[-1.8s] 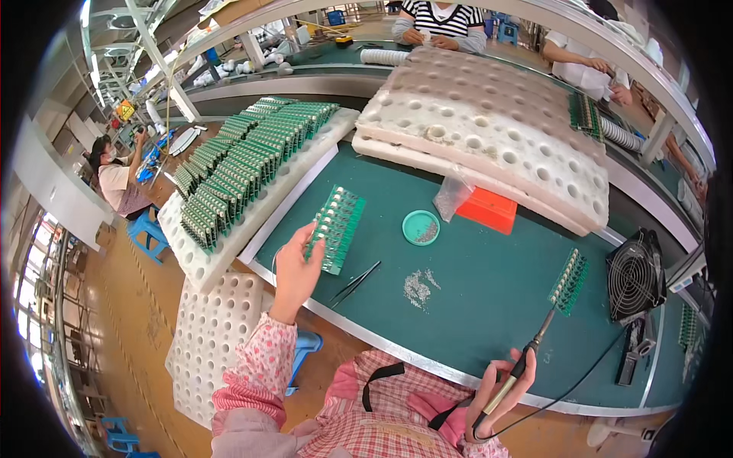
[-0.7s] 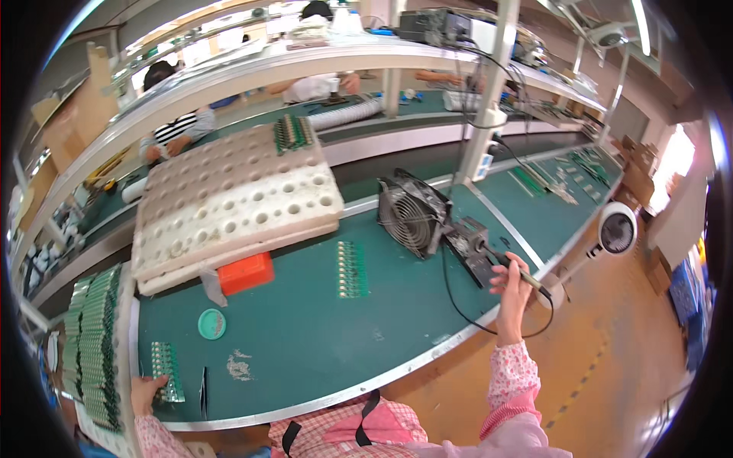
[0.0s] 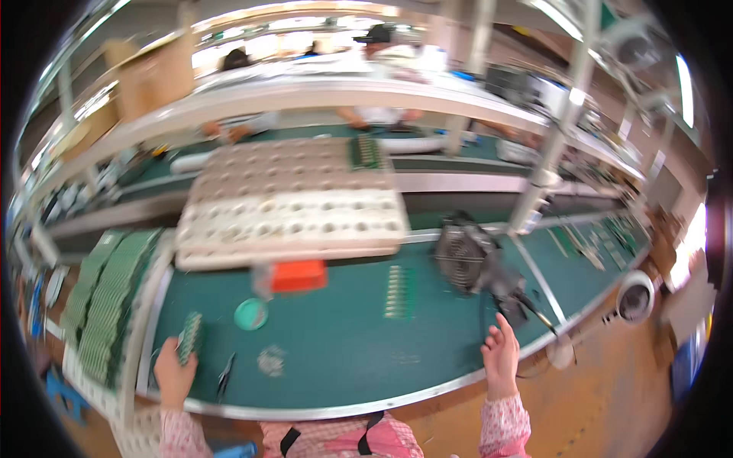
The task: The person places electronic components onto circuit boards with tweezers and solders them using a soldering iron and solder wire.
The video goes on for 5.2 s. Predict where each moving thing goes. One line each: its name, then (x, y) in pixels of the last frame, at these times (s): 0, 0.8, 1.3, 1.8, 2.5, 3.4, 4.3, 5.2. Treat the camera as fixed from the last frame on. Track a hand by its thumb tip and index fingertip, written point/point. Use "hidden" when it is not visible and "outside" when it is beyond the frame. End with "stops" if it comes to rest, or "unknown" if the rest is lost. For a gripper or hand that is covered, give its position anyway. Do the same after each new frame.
stack of green circuit boards: (190, 338) (212, 351) (153, 350) (69, 326) (82, 327) hidden hidden hidden
small stack of green circuit boards: (365, 152) (365, 152) (365, 152) (365, 152) (365, 152) (365, 152) (381, 155) (383, 151)
left hand: (190, 357)/(179, 344) (220, 375)/(194, 354) (157, 380)/(132, 357) (56, 334)/(64, 332) (80, 323)/(76, 337) (72, 341)/(74, 342) (231, 399)/(236, 400) (248, 389)/(255, 395)
right hand: (507, 322)/(498, 315) (234, 346)/(210, 330) (175, 367)/(161, 336) (79, 344)/(81, 317) (97, 348)/(83, 322) (147, 347)/(136, 323) (375, 157)/(397, 160) (372, 159)/(415, 144)

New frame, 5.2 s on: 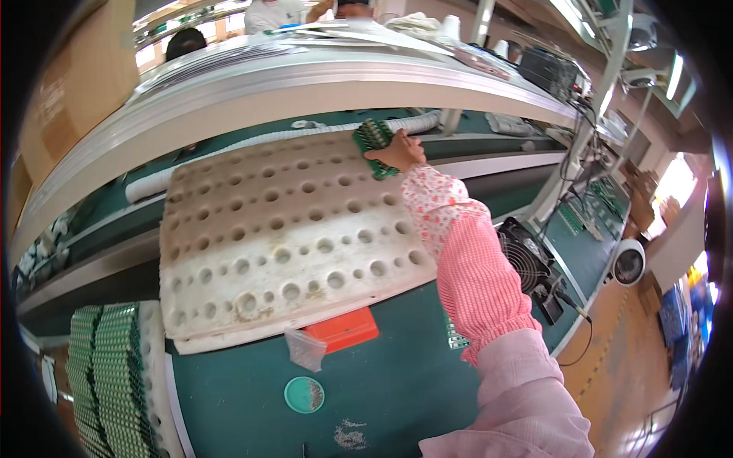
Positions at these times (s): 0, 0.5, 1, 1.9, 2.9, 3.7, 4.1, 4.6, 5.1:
solder wire: hidden hidden hidden (347, 413) (352, 400) (358, 393) stops
small stack of green circuit boards: (376, 148) (366, 149) (401, 159) (415, 344) (420, 338) stops
left hand: outside outside outside (398, 383)/(375, 357) (398, 375)/(382, 349) (403, 376)/(386, 352) stops
right hand: (363, 159)/(407, 133) (350, 165)/(391, 135) (394, 173)/(397, 168) (491, 315)/(506, 291) (538, 326)/(560, 314) (537, 259)/(539, 257) (546, 270)/(548, 269) (552, 274)/(554, 273) (559, 276)/(562, 274)

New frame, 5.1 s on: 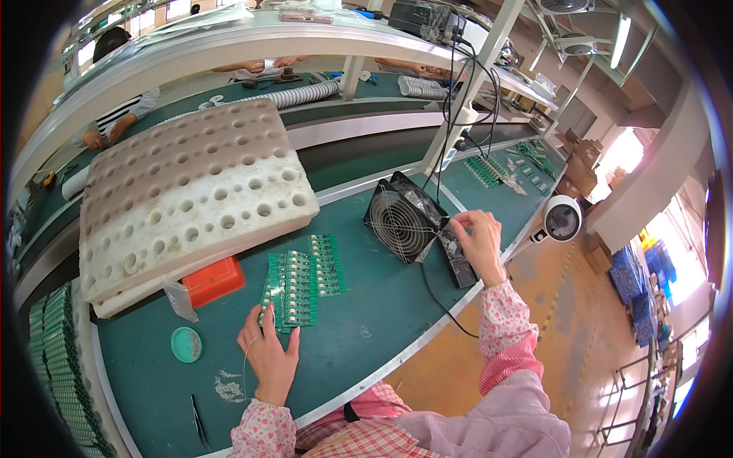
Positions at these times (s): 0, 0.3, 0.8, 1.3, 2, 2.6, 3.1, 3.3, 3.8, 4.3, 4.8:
soldering iron: (476, 266) (476, 266) (476, 266) (471, 268) (497, 311) (370, 377) (388, 336) (368, 331) (348, 309) (489, 319) (475, 289)
solder wire: (246, 349) (243, 349) (230, 355) hidden hidden (299, 415) (277, 409) (273, 394) (252, 340) (270, 375) (273, 387)
single green circuit board: (329, 264) (329, 264) (329, 264) (329, 264) (329, 264) (329, 264) (329, 264) (329, 264) (333, 285) (349, 324) (349, 324)
left hand: (293, 332)/(269, 305) (289, 330)/(264, 306) (266, 329)/(264, 334) (311, 403)/(309, 397) (375, 416)/(375, 409) (345, 406)/(330, 409) (298, 395)/(299, 404) (303, 377)/(302, 384) (284, 327)/(279, 302) (294, 358)/(292, 358) (299, 370)/(296, 375)
right hand: (454, 224)/(459, 222) (386, 244)/(391, 235) (427, 286)/(424, 277) (476, 263)/(464, 254) (503, 311)/(495, 302) (363, 393)/(363, 388) (376, 343)/(371, 337) (354, 340)/(350, 332) (342, 334)/(334, 310) (457, 329)/(474, 314) (458, 287)/(478, 272)

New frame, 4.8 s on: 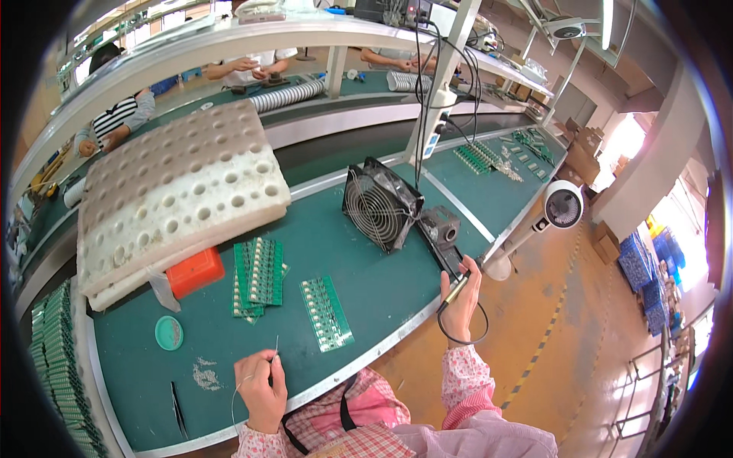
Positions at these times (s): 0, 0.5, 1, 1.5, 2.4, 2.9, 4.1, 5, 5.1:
soldering iron: (464, 275) (458, 274) (329, 316) (341, 323) (282, 369) (221, 388) (265, 367) (279, 356) (279, 356)
black tweezers: (179, 410) (179, 410) (179, 410) (179, 406) (180, 423) (230, 417) (193, 415) (220, 366) (223, 366)
solder wire: (250, 376) (245, 383) (220, 424) (172, 434) (176, 434) (197, 427) (191, 412) (211, 377) (213, 377)
single green circuit board: (326, 313) (326, 313) (326, 312) (332, 316) (276, 369) (249, 358) (273, 367) stops
left hand: (275, 360)/(272, 365) (274, 365)/(274, 369) (232, 400)/(236, 404) (183, 414)/(173, 410) (192, 422)/(184, 417) (225, 422)/(221, 407) (213, 414)/(206, 408) (232, 364)/(227, 358) (234, 366)/(228, 359)
right hand: (446, 274)/(467, 257) (440, 273)/(450, 265) (328, 339)/(329, 307) (336, 348)/(341, 307) (294, 396)/(285, 361) (261, 403)/(239, 398) (297, 395)/(273, 371) (302, 392)/(285, 367) (301, 393)/(285, 369)

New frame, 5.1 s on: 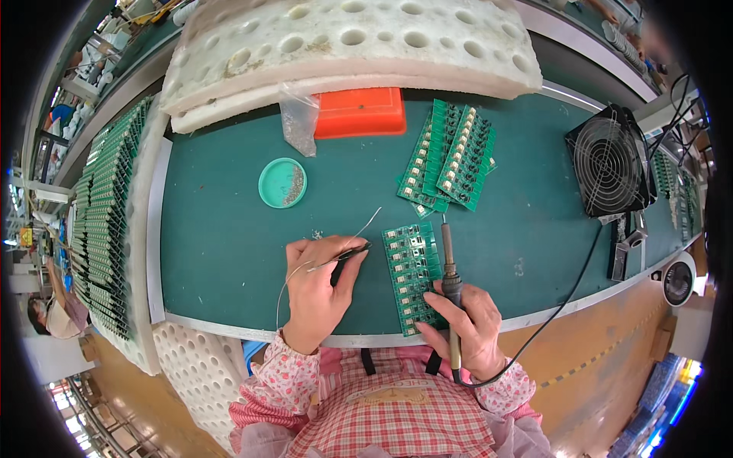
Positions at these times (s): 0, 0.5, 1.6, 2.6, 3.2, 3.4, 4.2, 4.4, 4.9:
soldering iron: (452, 291) (452, 292) (445, 293) (465, 293) (492, 287) (488, 279) (480, 278) (477, 284) (464, 286)
black tweezers: (346, 254) (337, 255) (341, 255) (362, 249) stops
solder wire: (322, 261) (311, 262) (315, 262) (338, 253) stops
left hand: (358, 255)/(357, 246) (347, 255)/(348, 245) (351, 254)/(356, 245) (375, 247)/(379, 238) stops
right hand: (422, 321)/(431, 295) (422, 324)/(432, 296) (420, 320)/(424, 294) (434, 320)/(442, 293) (480, 295)/(479, 277) (493, 290)/(491, 271) (486, 289)/(481, 273) (482, 288)/(479, 278) (453, 279)/(454, 273)

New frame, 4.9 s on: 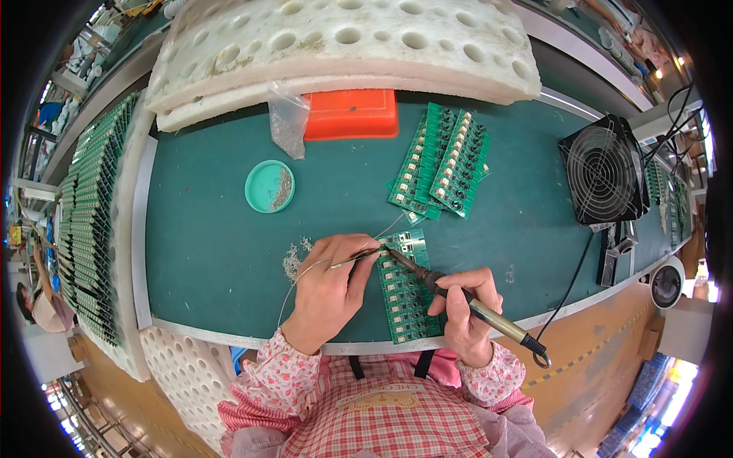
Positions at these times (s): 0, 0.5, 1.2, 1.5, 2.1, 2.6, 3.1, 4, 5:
soldering iron: (456, 294) (448, 302) (465, 305) (464, 305) (483, 303) (462, 297) (445, 290) (437, 307) (455, 291)
black tweezers: (356, 256) (358, 259) (354, 257) (305, 263) (367, 309) (384, 301) (388, 299) (389, 299) (323, 301)
solder wire: (328, 261) (330, 260) (324, 261) (287, 267) (300, 330) (324, 290) (333, 293) (336, 297) (289, 322)
left hand: (370, 255)/(372, 245) (373, 256)/(374, 244) (369, 256)/(372, 246) (324, 264)/(323, 252) (354, 326)/(343, 318) (372, 271)/(360, 277) (379, 274)/(369, 277) (375, 278)/(365, 277) (328, 312)/(319, 305)
right hand: (445, 287)/(446, 280) (425, 294)/(432, 287) (453, 298)/(454, 292) (451, 297)/(454, 291) (481, 299)/(479, 292) (444, 282)/(445, 287) (428, 278)/(434, 281) (420, 294)/(427, 296) (427, 317)/(436, 287)

